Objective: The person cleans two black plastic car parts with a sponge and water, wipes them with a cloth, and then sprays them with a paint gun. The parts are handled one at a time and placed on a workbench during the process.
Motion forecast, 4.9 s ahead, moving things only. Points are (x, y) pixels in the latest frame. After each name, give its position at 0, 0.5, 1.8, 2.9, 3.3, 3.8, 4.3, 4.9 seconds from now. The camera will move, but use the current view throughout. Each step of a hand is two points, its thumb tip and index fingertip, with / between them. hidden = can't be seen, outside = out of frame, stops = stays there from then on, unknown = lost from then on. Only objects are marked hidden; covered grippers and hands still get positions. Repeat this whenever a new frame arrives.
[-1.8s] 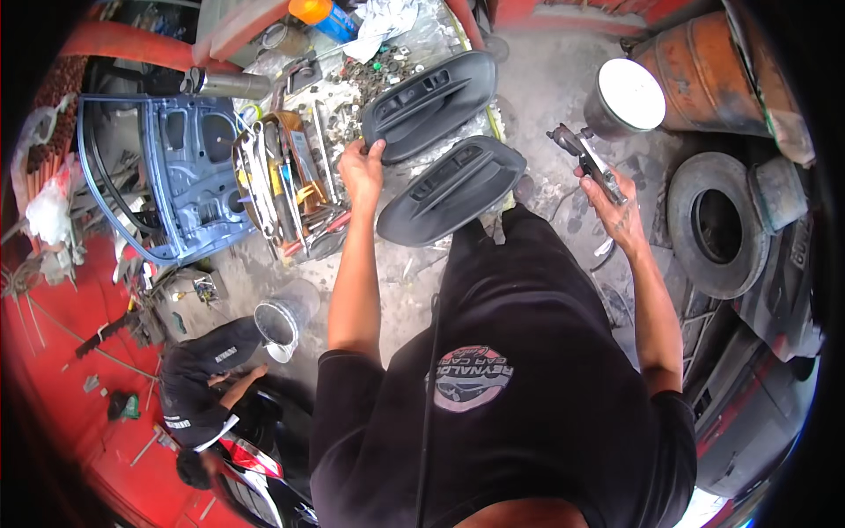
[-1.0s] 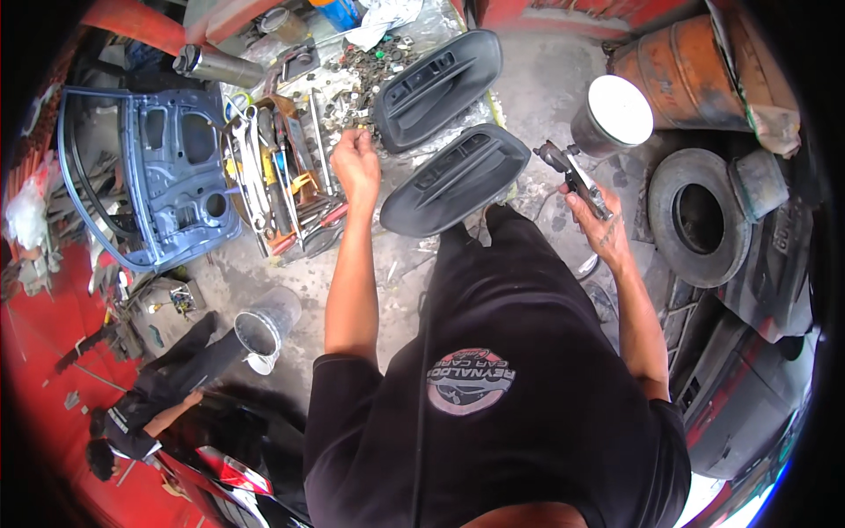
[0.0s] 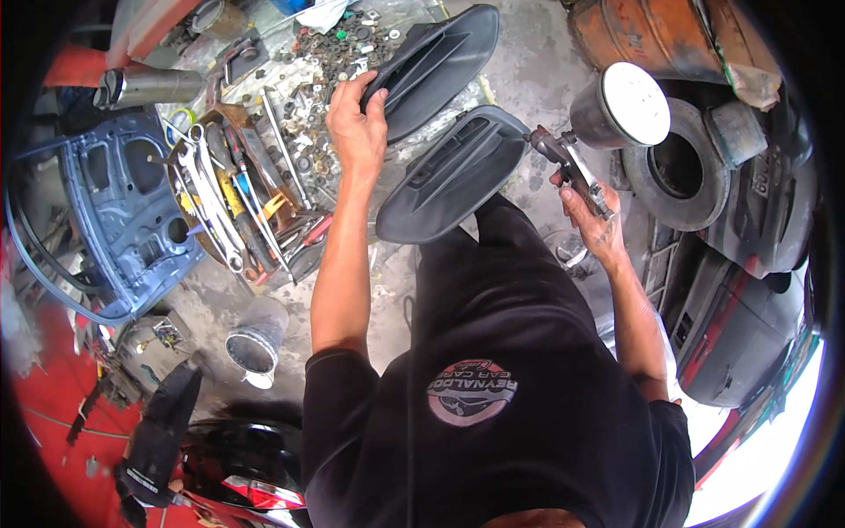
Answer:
black plastic car trim part: (430, 71) (440, 68) (418, 64) (318, 220) (330, 214) (327, 193) (346, 164) (353, 160)
paint spray gun with cup: (570, 156) (572, 154) (571, 117) (372, 58) (375, 42) stops
left hand: (383, 92)/(373, 76) (383, 94)/(380, 79) (362, 85)/(336, 75) (342, 319)/(333, 332) (362, 306)/(353, 324) (370, 269)/(362, 289) (406, 250)/(388, 272) (417, 243)/(405, 264)
right hand: (560, 190)/(558, 180) (563, 189)/(562, 178) (567, 152)/(562, 130) (397, 64)/(379, 47) (399, 54)/(379, 33) (422, 53)/(399, 30) (401, 187)/(382, 153) (407, 184)/(387, 151)

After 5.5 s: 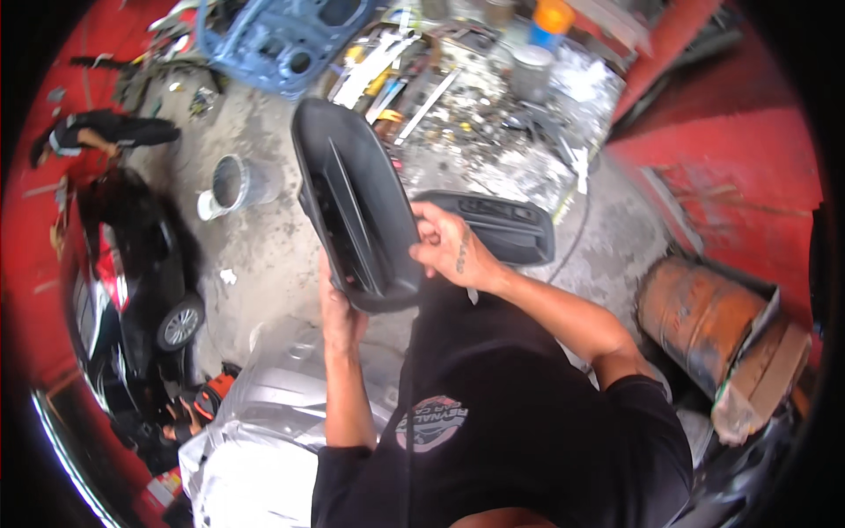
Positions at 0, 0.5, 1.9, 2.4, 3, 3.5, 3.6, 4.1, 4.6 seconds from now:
black plastic car trim part: (357, 205) (309, 244) (185, 240) (199, 236) (196, 240) stops
maroon rag: hidden hidden hidden (285, 172) (270, 176) stops
left hand: (331, 294)/(329, 235) (326, 305)/(314, 273) (188, 249)/(195, 246) (201, 243)/(206, 244) (195, 252)/(197, 249) stops
right hand: (413, 251)/(404, 211) (347, 271)/(348, 250) (236, 228)/(244, 226) (284, 181)/(284, 180) (263, 176)/(266, 179) (260, 183)/(263, 186) (259, 184)/(262, 186) (258, 179)/(257, 181) (258, 184)/(256, 190)

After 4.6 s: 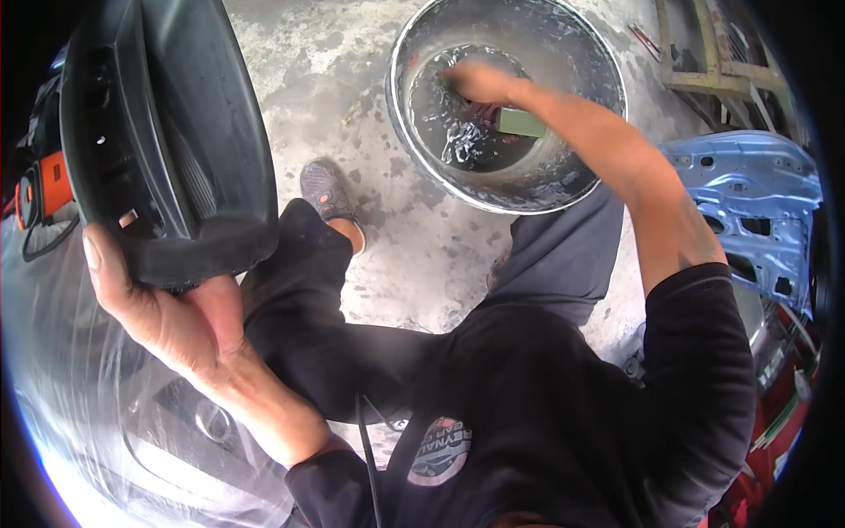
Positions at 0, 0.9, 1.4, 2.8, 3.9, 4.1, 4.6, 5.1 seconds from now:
black plastic car trim part: (166, 139) (263, 68) (279, 64) (379, 45) (373, 43) stops
dark and yellow sanding sponge: (461, 101) (491, 70) (486, 113) (455, 102) (405, 129) (409, 96) stops
left hand: (82, 240)/(106, 196) (189, 120)/(225, 87) (227, 92)/(251, 73) (380, 95)/(356, 73) (379, 100)/(359, 76) (383, 95)/(359, 71) (384, 102)/(360, 76) (386, 96)/(365, 76)
right hand: (465, 94)/(443, 78) (496, 73)/(486, 66) (485, 116)/(476, 102) (468, 107)/(472, 92) (437, 133)/(401, 102) (437, 122)/(405, 89) (435, 129)/(397, 99) (431, 135)/(402, 100)

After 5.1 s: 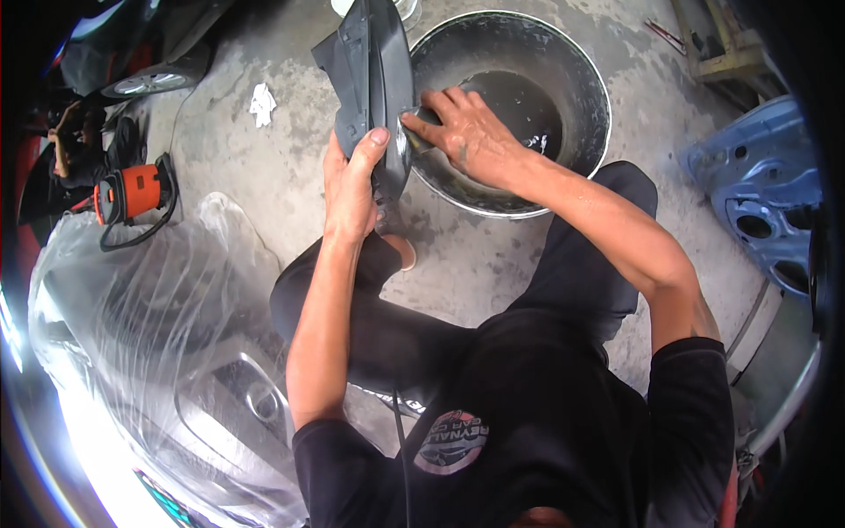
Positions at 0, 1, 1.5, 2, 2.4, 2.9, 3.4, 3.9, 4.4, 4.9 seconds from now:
dark and yellow sanding sponge: (420, 127) (420, 130) (421, 136) (422, 124) (422, 158) (423, 134) (424, 122) (425, 116) (474, 104) (453, 134)
right hand: (439, 155)/(410, 130) (437, 155)/(411, 130) (443, 152)/(408, 131) (440, 147)/(411, 125) (445, 152)/(411, 131) (440, 152)/(410, 130) (447, 143)/(414, 121) (449, 138)/(414, 120) (498, 115)/(454, 85) (468, 132)/(404, 115)

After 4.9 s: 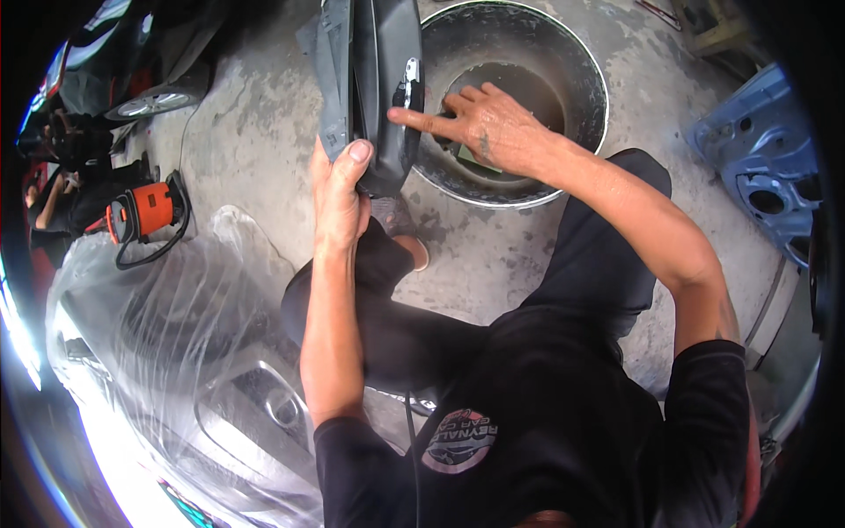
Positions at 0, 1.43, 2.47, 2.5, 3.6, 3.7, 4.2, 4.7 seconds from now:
black plastic car trim part: (370, 90) (324, 53) (319, 11) (339, 1) hidden hidden hidden (794, 371)
dark and yellow sanding sponge: (446, 127) (487, 134) hidden hidden hidden hidden hidden hidden
left hand: (367, 141)/(358, 105) (317, 132)/(305, 103) (308, 102)/(314, 62) (333, 95)/(325, 60) unknown
right hand: (463, 123)/(394, 112) (499, 138)/(485, 128) (497, 133)/(491, 120) (495, 136)/(490, 113) (489, 485)/(497, 475) (483, 494)/(490, 483) outside outside

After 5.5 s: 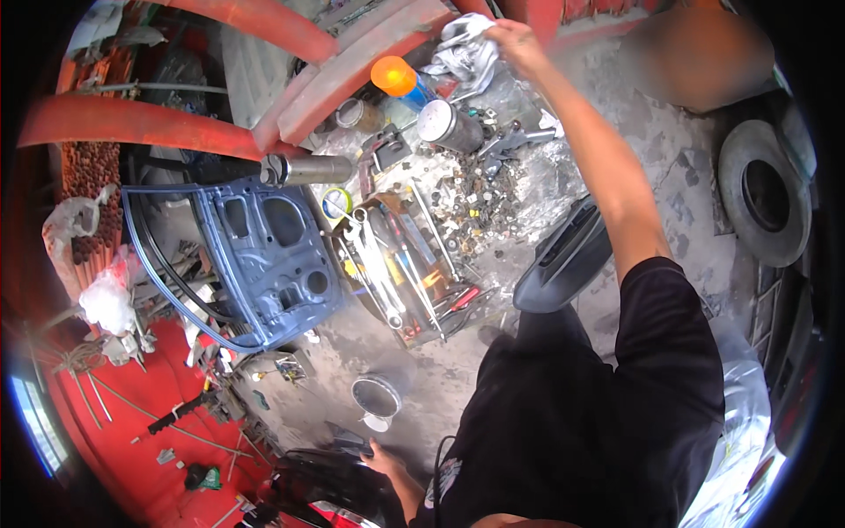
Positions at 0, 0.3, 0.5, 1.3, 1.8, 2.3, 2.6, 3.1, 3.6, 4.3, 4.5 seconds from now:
black plastic car trim part: (349, 442) (343, 422) (330, 410) (269, 441) (333, 460) (599, 423) (698, 352) (727, 225) (703, 117) (682, 226) (680, 222)
white wiping cloth: (465, 50) (484, 44) (484, 17) (333, 445) (381, 417) (607, 386) (667, 337) (705, 240) (690, 145) (622, 132) (582, 115)
left hand: (371, 439)/(362, 448) (367, 421)/(356, 429) (356, 411)/(342, 420) (311, 473)/(285, 440) (381, 498)/(341, 451) (586, 471)/(561, 417) (670, 418)/(657, 366) (718, 304)/(695, 241) (722, 188)/(683, 143) (697, 248)/(679, 254) (690, 236)/(680, 245)
right hand: (479, 34)/(476, 32) (507, 8)/(496, 3) outside (301, 444)/(286, 435) (401, 446)/(388, 447) (598, 422)/(607, 415) (675, 352)/(684, 349) (734, 203)/(733, 199) (707, 176)/(706, 167) (602, 123)/(598, 122) (555, 116)/(557, 119)

